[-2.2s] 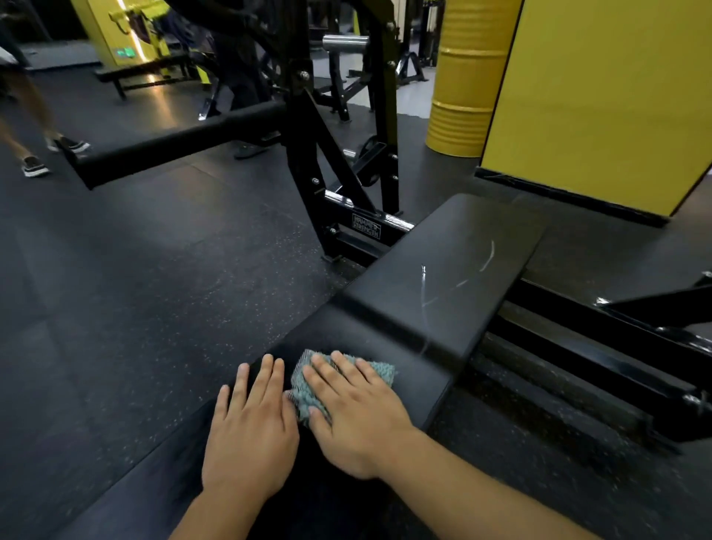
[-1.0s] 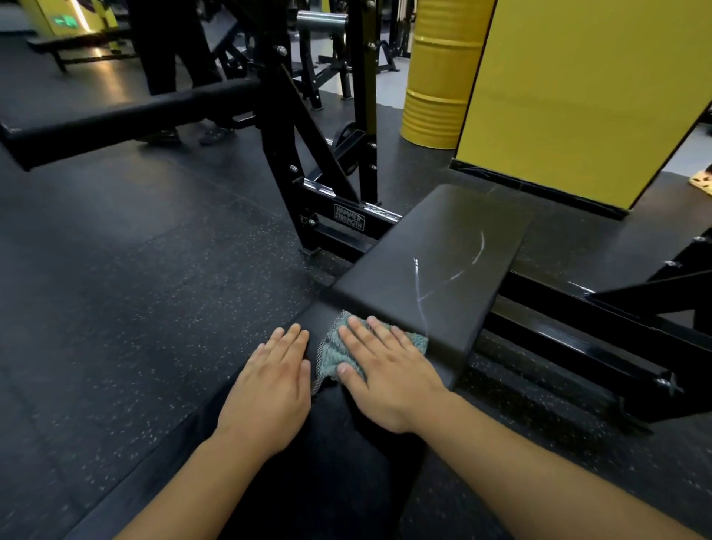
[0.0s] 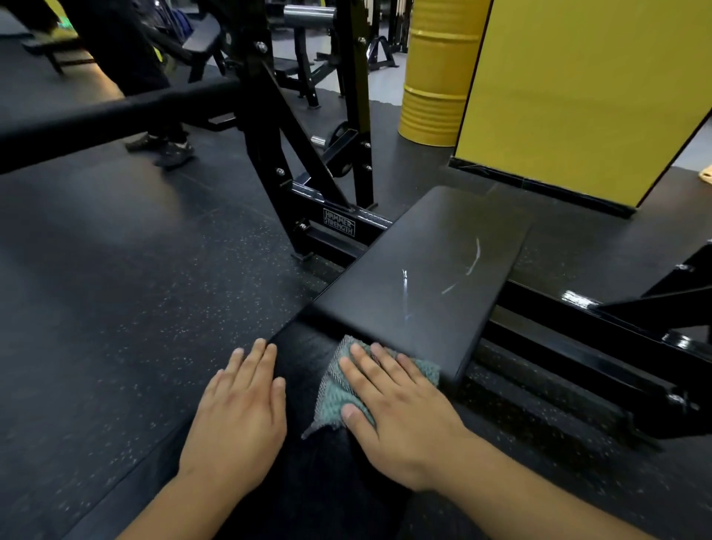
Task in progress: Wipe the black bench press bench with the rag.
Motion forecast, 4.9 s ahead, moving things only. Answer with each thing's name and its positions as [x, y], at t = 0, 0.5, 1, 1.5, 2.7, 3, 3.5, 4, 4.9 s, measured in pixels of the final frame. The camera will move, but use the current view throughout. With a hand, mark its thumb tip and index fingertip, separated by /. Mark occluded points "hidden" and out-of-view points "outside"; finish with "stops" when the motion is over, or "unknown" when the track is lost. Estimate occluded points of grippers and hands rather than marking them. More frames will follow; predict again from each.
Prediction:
teal cleaning rag: [367, 384] [355, 347] [383, 326] [402, 336] [436, 311] [378, 279] [416, 304] [417, 288] [397, 272]
left hand: [279, 382]/[270, 348] [275, 372]/[270, 337] [308, 346]/[299, 312] [321, 322]/[316, 292] [334, 308]/[326, 280] [340, 298]/[335, 272] [342, 297]/[335, 271] stops
right hand: [346, 402]/[342, 349] [336, 360]/[334, 319] [360, 337]/[362, 299] [384, 350]/[379, 310] [417, 321]/[413, 287] [355, 285]/[356, 258] [393, 310]/[398, 276] [399, 296]/[399, 266] [379, 278]/[381, 252]

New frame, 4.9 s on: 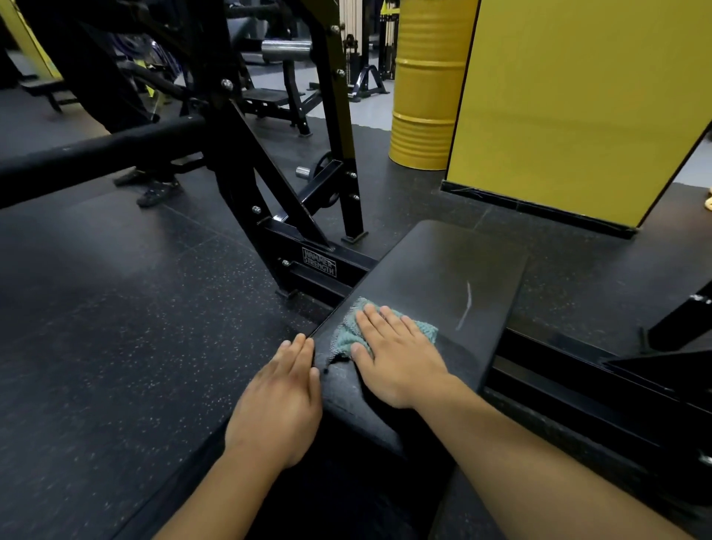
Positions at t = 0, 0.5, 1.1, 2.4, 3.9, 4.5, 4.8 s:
teal cleaning rag: [378, 331] [443, 345] [433, 320] [454, 297] [464, 276] [415, 251] [443, 256]
left hand: [315, 365]/[309, 331] [320, 367]/[315, 329] [370, 321]/[367, 294] [383, 301]/[379, 277] [391, 281]/[384, 258] [393, 279]/[388, 254] [400, 273]/[394, 250]
right hand: [356, 340]/[360, 306] [421, 353]/[426, 315] [414, 329]/[418, 296] [433, 302]/[436, 275] [446, 278]/[452, 258] [397, 252]/[397, 235] [425, 259]/[429, 241]

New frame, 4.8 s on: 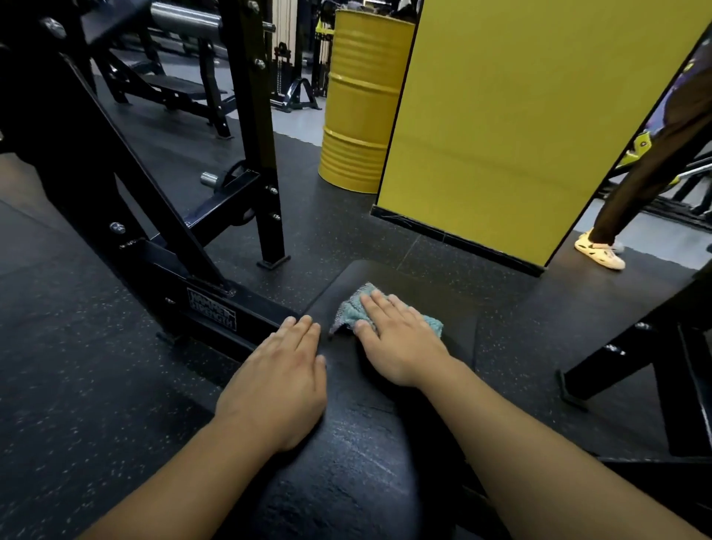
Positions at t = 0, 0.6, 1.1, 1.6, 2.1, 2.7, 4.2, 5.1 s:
teal cleaning rag: [382, 315] [360, 284] [432, 310] [387, 283] [388, 277] [438, 297] [366, 272] [326, 316]
left hand: [323, 349]/[316, 310] [342, 336]/[330, 299] [340, 335]/[330, 298] [343, 334]/[333, 299] [341, 334]/[332, 296] [345, 334]/[336, 297] [341, 333]/[332, 297] [274, 376]/[265, 346]
right hand: [359, 320]/[363, 292] [331, 284]/[335, 263] [426, 315]/[432, 293] [364, 282]/[372, 264] [367, 273]/[374, 257] [432, 293]/[446, 282] [339, 270]/[336, 270] [292, 325]/[288, 320]

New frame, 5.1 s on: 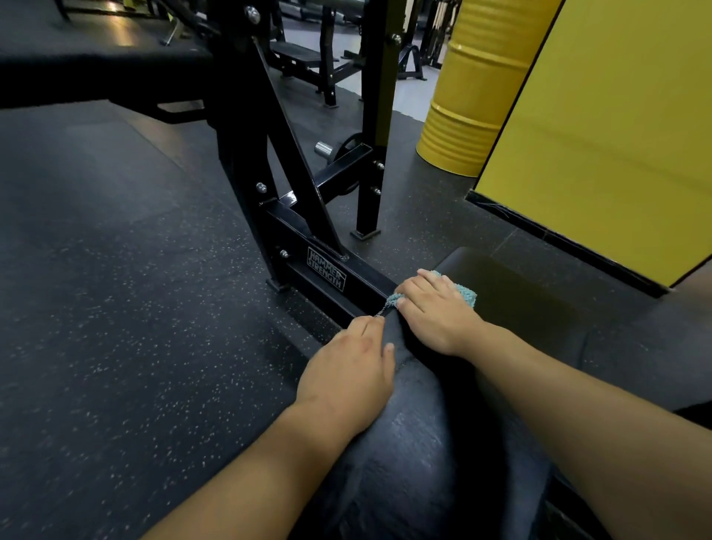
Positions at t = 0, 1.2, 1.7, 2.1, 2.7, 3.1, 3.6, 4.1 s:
teal cleaning rag: [432, 295] [407, 314] [380, 345] [352, 373] [362, 361] [359, 359] [360, 369] [359, 374]
left hand: [392, 337]/[383, 309] [358, 363]/[351, 347] [334, 391]/[314, 380] [287, 443]/[289, 417] [294, 403]/[301, 401] [285, 404]/[300, 379] [281, 416]/[297, 392] [276, 412]/[292, 392]
right hand: [401, 296]/[394, 291] [372, 316]/[374, 318] [335, 355]/[336, 358] [299, 387]/[302, 386] [309, 369]/[316, 370] [314, 369]/[319, 367] [299, 386]/[308, 387] [296, 384]/[304, 385]

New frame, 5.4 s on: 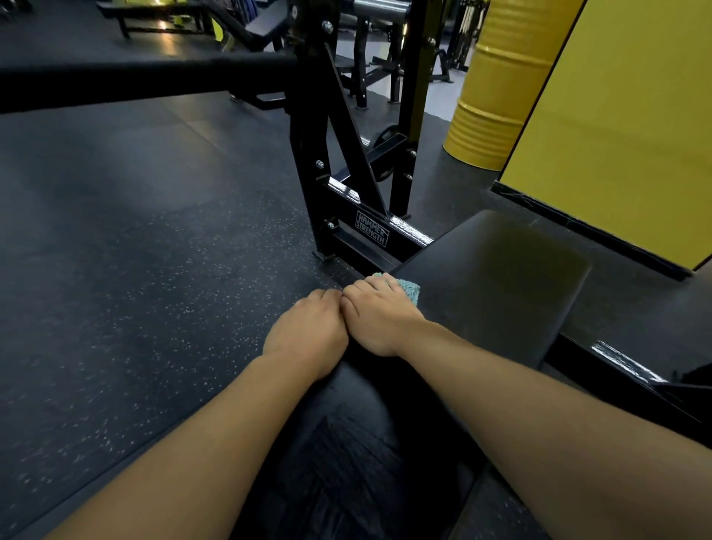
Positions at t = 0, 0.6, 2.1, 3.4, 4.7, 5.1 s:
teal cleaning rag: [390, 292] [378, 313] [358, 310] [353, 320] [306, 355] [299, 355]
left hand: [333, 309]/[339, 313] [318, 334]/[321, 302] [390, 331]/[373, 298] [381, 345]/[371, 302] [307, 418]/[326, 345] [287, 415]/[319, 351]
right hand: [347, 296]/[348, 308] [333, 324]/[322, 297] [401, 337]/[393, 301] [392, 348]/[388, 315] [306, 369]/[314, 365] [283, 364]/[316, 344]

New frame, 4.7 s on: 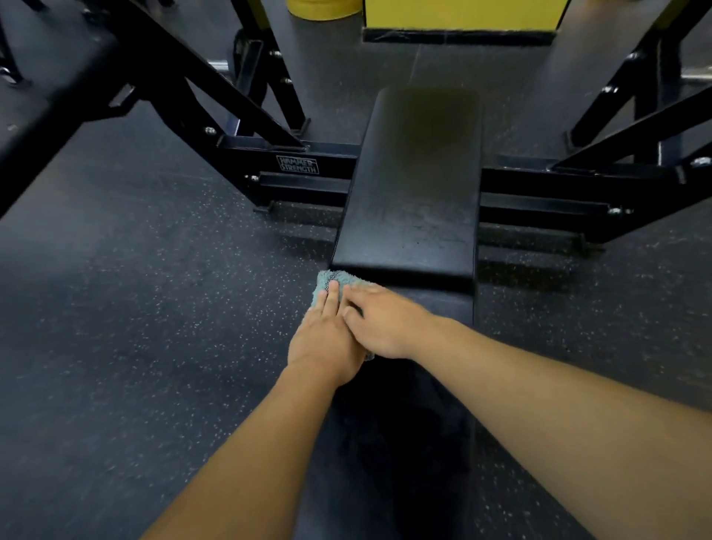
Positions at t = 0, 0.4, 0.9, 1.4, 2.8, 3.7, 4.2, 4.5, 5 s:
teal cleaning rag: [338, 298] [335, 301] [331, 306] [332, 308] [326, 320] [328, 303] [318, 344] [311, 351] [305, 372]
left hand: [364, 331]/[343, 283] [352, 337]/[343, 290] [344, 341]/[336, 290] [352, 333]/[330, 282] [324, 311]/[320, 281] [327, 300]/[319, 273] [315, 337]/[313, 308] [307, 350]/[306, 317] [303, 368]/[302, 330]
right hand: [349, 307]/[348, 300] [335, 314]/[340, 288] [329, 333]/[346, 314] [323, 339]/[337, 325] [303, 320]/[349, 300] [308, 311]/[347, 295] [307, 327]/[347, 307] [307, 336]/[346, 315] [312, 341]/[343, 315]

